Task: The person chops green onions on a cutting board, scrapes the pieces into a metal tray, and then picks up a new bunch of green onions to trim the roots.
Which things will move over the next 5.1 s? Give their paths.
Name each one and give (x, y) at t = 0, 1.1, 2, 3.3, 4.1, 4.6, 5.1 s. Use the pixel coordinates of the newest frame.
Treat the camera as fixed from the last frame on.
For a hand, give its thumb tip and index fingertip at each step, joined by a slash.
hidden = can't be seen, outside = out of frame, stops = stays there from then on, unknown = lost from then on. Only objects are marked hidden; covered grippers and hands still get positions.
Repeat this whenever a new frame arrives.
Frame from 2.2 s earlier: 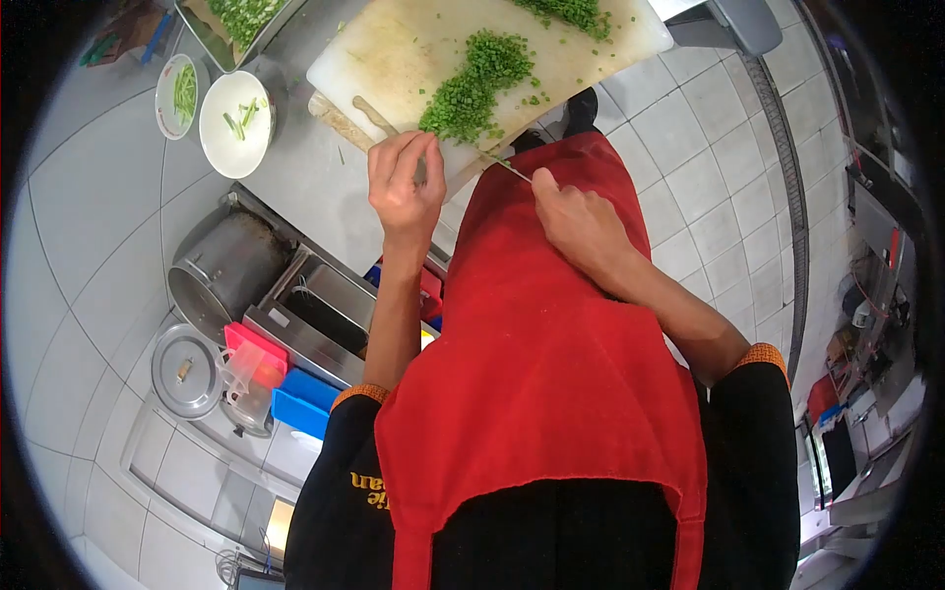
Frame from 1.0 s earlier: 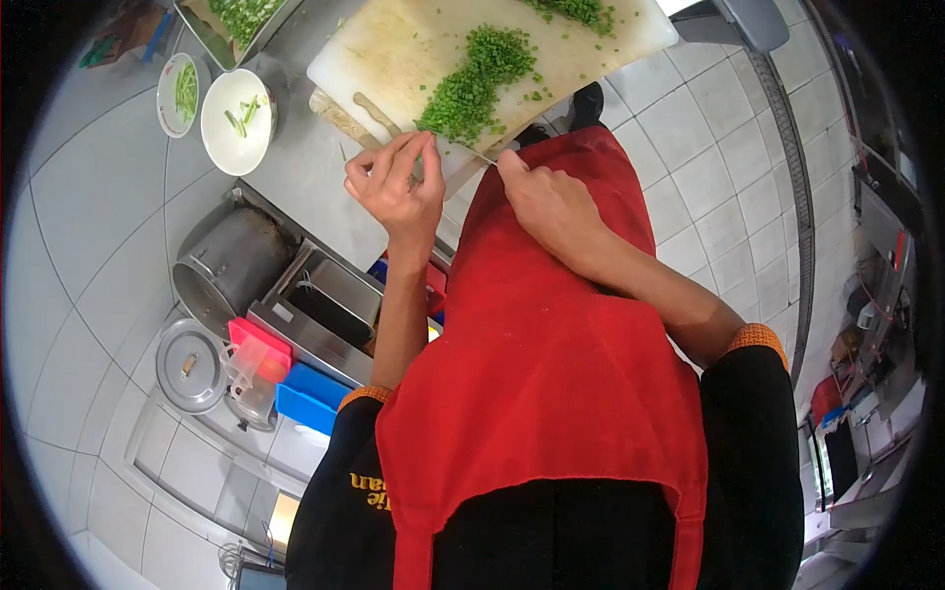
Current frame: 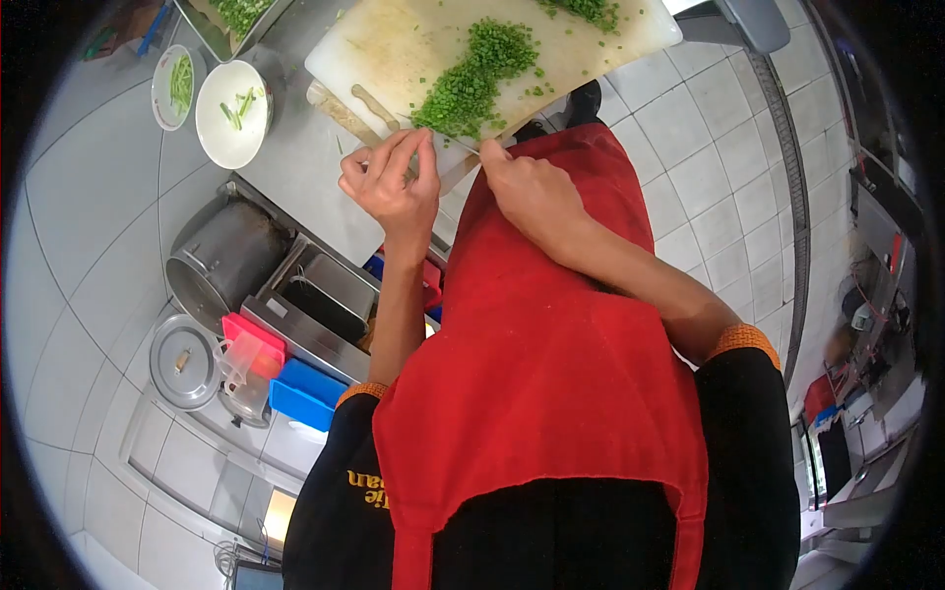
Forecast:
white-handled knife: (477, 150) (484, 162) (491, 171) (514, 143) (448, 139) (462, 53) (472, 8)
small bunch of green onion ends: (413, 162) (412, 164) (407, 167) (391, 167) (368, 141) (235, 108) (244, 108)
left hand: (426, 140)/(424, 133) (423, 144)/(421, 137) (419, 147)/(417, 142) (394, 158)/(391, 153) (355, 148)/(353, 150) (224, 100)/(219, 103) (340, 110)/(338, 94)
right hand: (507, 171)/(509, 169) (513, 184)/(516, 180) (519, 190)/(521, 184) (529, 179)/(545, 173) (486, 143)/(477, 137) (465, 85)/(475, 79) (452, 43)/(461, 53)

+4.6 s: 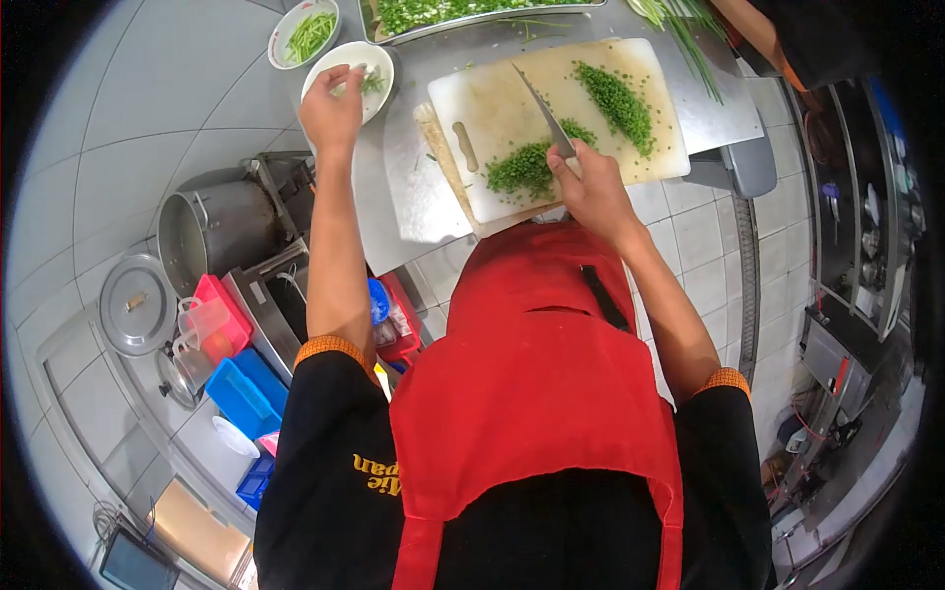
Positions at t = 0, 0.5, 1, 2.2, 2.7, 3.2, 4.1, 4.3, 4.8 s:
white-handled knife: (560, 136) (583, 107) (554, 95) (580, 88) (580, 91) (596, 100) (680, 177) (672, 187) (576, 128)
left hand: (358, 70)/(347, 71) (455, 132)/(457, 121) (527, 112)/(539, 109) (318, 75)/(321, 78) (290, 44)/(296, 42) (263, 62)/(251, 57) (455, 56)/(449, 36) (413, 166)/(398, 140) (432, 167)/(421, 147)
right hand: (554, 157)/(558, 157) (564, 126)/(562, 135) (544, 113)/(547, 108) (568, 109)/(579, 112) (575, 112)/(581, 118) (584, 122)/(589, 121) (654, 187)/(653, 192) (650, 200)/(649, 205) (584, 146)/(598, 134)

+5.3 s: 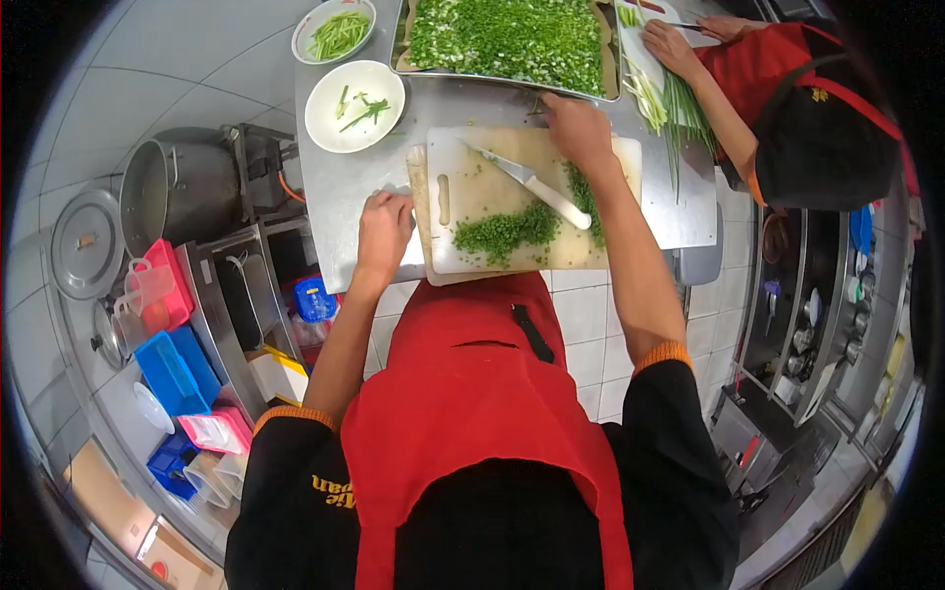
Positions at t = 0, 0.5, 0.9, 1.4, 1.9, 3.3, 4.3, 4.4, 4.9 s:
plain white bowl: (354, 106) (354, 106) (354, 106) (354, 106) (353, 107) (450, 197) (535, 271) (541, 285) (598, 320)
small bunch of green onion ends: (368, 111) (368, 111) (368, 111) (368, 111) (365, 111) (469, 193) (542, 258) (546, 267) (598, 301)
left hand: (408, 208)/(410, 203) (361, 92)/(353, 95) (408, 135)/(417, 117) (420, 138)/(419, 134) (317, 112)/(298, 95) (425, 247)/(410, 212) (509, 314)/(487, 279) (519, 327)/(494, 292) (579, 360)/(558, 335)
right hand: (549, 117)/(546, 99) (543, 116)/(533, 103) (547, 116)/(533, 109) (373, 59)/(367, 61) (486, 121)/(480, 125) (520, 107)/(522, 108) (505, 253)/(472, 220) (518, 288)/(478, 251) (625, 334)/(627, 335)

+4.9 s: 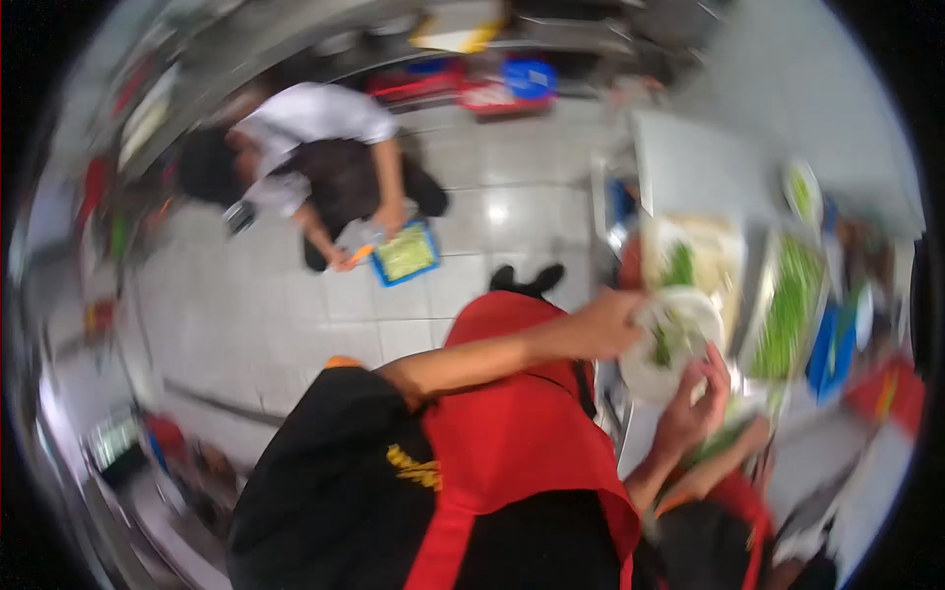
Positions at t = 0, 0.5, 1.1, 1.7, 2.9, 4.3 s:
plain white bowl: (672, 344) (596, 553) (574, 510) (520, 540) (568, 551) (566, 488)
small bunch of green onion ends: (663, 344) (591, 539) (564, 501) (513, 532) (560, 541) hidden
left hand: (640, 331)/(657, 309) (587, 515)/(605, 506) (585, 476)/(581, 471) (647, 440)/(643, 438) (500, 439)/(488, 435) (388, 455)/(388, 452)
right hand: (693, 364)/(699, 365) (602, 550)/(616, 534) (546, 510)/(550, 502) (494, 530)/(498, 525) (546, 546)/(549, 537) (559, 481)/(557, 479)

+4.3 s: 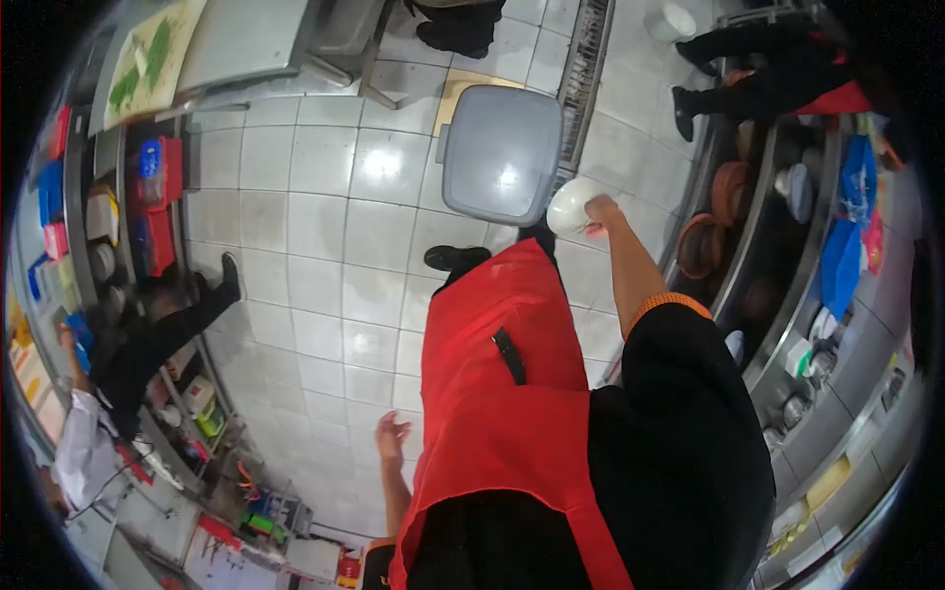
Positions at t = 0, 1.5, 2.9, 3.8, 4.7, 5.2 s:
white-handled knife: (140, 56) (140, 56) (155, 32) hidden hidden hidden
white plastic cutting board: (148, 62) (148, 62) (173, 57) hidden hidden hidden
left hand: (387, 417)/(394, 412) (161, 211)/(163, 204) (125, 72)/(133, 54) unknown

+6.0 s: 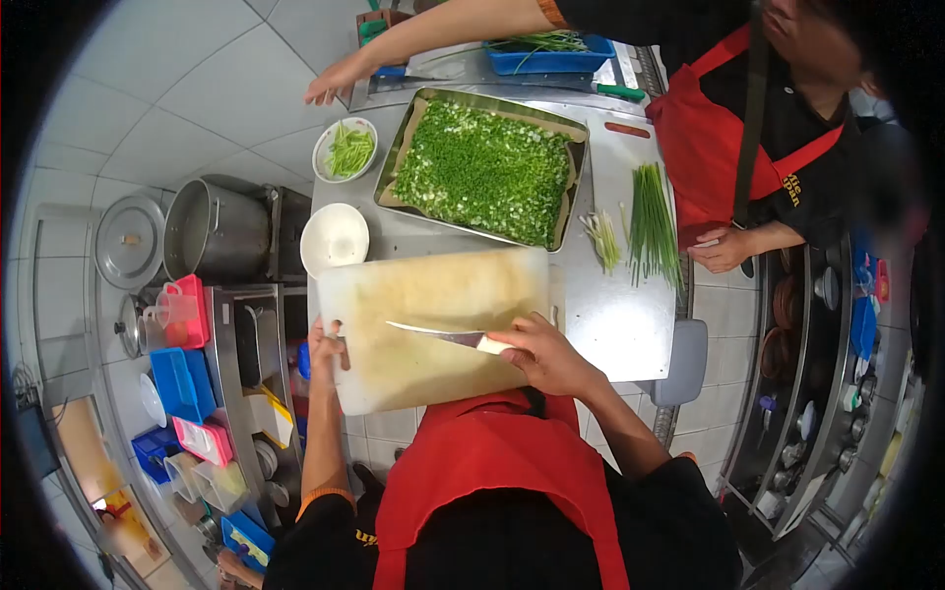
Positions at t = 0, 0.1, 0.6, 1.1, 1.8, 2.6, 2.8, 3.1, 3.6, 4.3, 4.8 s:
white-handled knife: (472, 339) (474, 345) (499, 335) stops
white plastic cutting board: (436, 327) (451, 338) (483, 322) stops
left hand: (337, 345)/(337, 323) (354, 341)/(358, 323) (387, 323)/(384, 316) (356, 406)/(356, 403) (396, 466)/(400, 464) (394, 451)/(405, 451) (393, 454)/(403, 452) (401, 448)/(410, 447) (402, 441)/(410, 440) (400, 433)/(407, 432) (402, 432)/(406, 430)
right hand: (506, 355)/(491, 334) (506, 357)/(488, 341) (485, 214)/(492, 186) (435, 179)/(428, 168) (517, 219)/(503, 207) (515, 165)/(514, 156) (501, 199)/(499, 179) (512, 217)/(487, 190) (514, 144)/(494, 131) (517, 176)/(510, 174) (515, 204)/(505, 202)

